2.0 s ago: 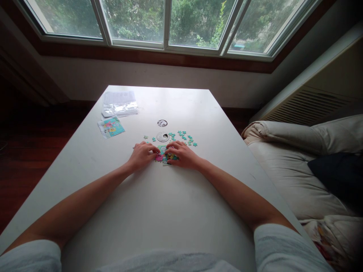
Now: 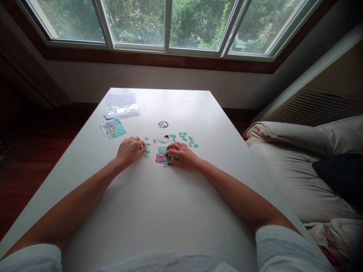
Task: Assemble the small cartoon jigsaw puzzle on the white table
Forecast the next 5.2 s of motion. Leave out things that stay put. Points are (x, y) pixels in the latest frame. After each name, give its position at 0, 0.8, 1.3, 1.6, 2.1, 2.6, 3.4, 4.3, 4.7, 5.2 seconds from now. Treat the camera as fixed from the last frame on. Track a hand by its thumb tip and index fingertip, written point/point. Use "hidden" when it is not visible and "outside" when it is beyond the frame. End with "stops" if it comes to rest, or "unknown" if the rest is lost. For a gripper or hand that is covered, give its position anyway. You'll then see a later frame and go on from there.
small jigsaw piece: hidden hidden hidden hidden (144, 147) (152, 148) (159, 158) (161, 162) (161, 163) (162, 165)
left hand: (146, 148)/(145, 149) (144, 149)/(145, 149) (145, 147)/(146, 147) (144, 147)/(145, 147) (144, 148)/(144, 148) (154, 149)/(153, 148) (161, 158)/(158, 158) (162, 162)/(161, 162) (161, 163)/(162, 165) (158, 166)/(161, 168)

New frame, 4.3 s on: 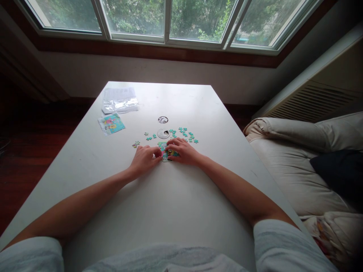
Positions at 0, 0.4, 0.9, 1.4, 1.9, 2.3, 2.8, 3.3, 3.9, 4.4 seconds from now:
small jigsaw piece: (134, 146) (134, 146) (134, 146) (134, 146) (134, 146) (135, 144) (134, 146) (134, 149) (153, 143) (152, 142)
left hand: (162, 157)/(161, 158) (161, 158)/(161, 161) (158, 162)/(161, 164) (158, 163)/(160, 167) (136, 142)/(136, 144) (134, 147)/(133, 147) (132, 146)/(131, 147) (132, 151)/(130, 151) (154, 146)/(156, 143) (152, 143)/(154, 141)

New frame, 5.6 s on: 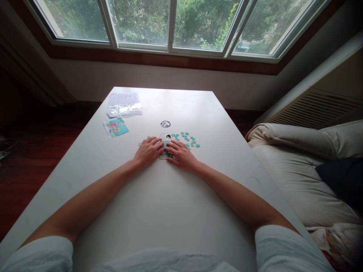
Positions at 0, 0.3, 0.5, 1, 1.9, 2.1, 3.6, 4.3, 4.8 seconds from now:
small jigsaw piece: (141, 154) (141, 154) (141, 154) (141, 154) (139, 154) (142, 155) (156, 153) (158, 159) (157, 160)
left hand: (162, 150)/(165, 144) (162, 150)/(167, 144) (161, 150)/(167, 144) (146, 139)/(150, 136) (136, 157)/(136, 157) (136, 159)/(136, 159) (157, 154)/(158, 152) (158, 159)/(160, 157) (159, 160)/(160, 159)

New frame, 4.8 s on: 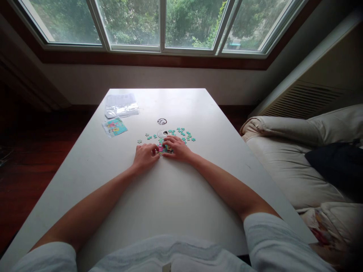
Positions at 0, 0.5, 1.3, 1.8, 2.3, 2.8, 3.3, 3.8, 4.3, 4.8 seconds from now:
bunch of loose turquoise jigsaw pieces: (184, 134) (184, 134) (184, 134) (184, 134) (177, 134) stops
left hand: (158, 153)/(159, 152) (158, 152)/(157, 152) (158, 151)/(159, 152) (159, 151)/(159, 150) (154, 145)/(153, 136) (155, 139)/(155, 130) (153, 134)/(156, 129) (153, 137)/(156, 132) (158, 141)/(161, 133) (152, 135)/(155, 133)
right hand: (164, 155)/(162, 146) (163, 155)/(162, 146) (164, 155)/(162, 146) (163, 155)/(162, 146) (175, 137)/(174, 131) (174, 142)/(175, 130) (175, 131)/(174, 124) (176, 132)/(173, 128) (174, 135)/(170, 133) (174, 136)/(170, 133)

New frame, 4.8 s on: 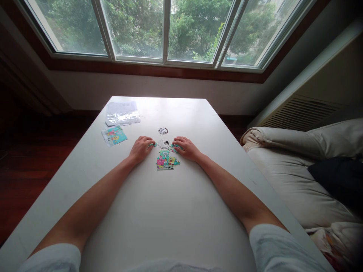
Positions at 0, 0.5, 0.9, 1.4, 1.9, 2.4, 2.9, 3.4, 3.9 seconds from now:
bunch of loose turquoise jigsaw pieces: (177, 147) (177, 148) (177, 146) (177, 147) (179, 148) (180, 146) (180, 147) (185, 144) (185, 144)
left hand: (153, 146)/(156, 144) (150, 143)/(155, 142) (153, 145)/(157, 145) (163, 154)/(167, 155) (165, 158)/(168, 158) (160, 150)/(162, 151) (150, 142)/(151, 143) (145, 144)/(147, 144) (150, 148)/(150, 148)
right hand: (175, 148)/(171, 144) (172, 151)/(170, 150) (174, 149)/(172, 149) (174, 150)/(173, 148) (175, 148)/(173, 150) (177, 144)/(173, 143) (177, 145)/(174, 144) (178, 150)/(175, 153) (182, 147)/(177, 148)

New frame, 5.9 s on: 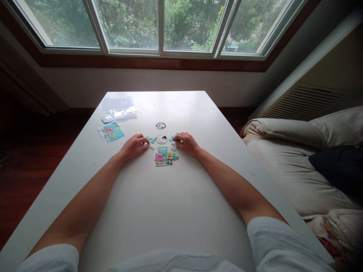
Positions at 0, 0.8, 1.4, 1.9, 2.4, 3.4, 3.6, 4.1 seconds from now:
small jigsaw piece: (149, 145) (148, 144) (150, 146) (154, 159) (154, 162) (153, 168) stops
left hand: (148, 146)/(150, 145) (146, 146)/(149, 145) (148, 146)/(150, 145) (153, 162)/(151, 162) (152, 163)/(151, 163) (152, 169)/(150, 167) (156, 164)/(151, 164) (155, 148)/(156, 138)
right hand: (178, 142)/(173, 143) (177, 142)/(172, 143) (165, 157)/(161, 149) (166, 157)/(162, 150) (166, 157)/(162, 150) (171, 143)/(168, 139) (174, 142)/(173, 134) (174, 138)/(171, 137)

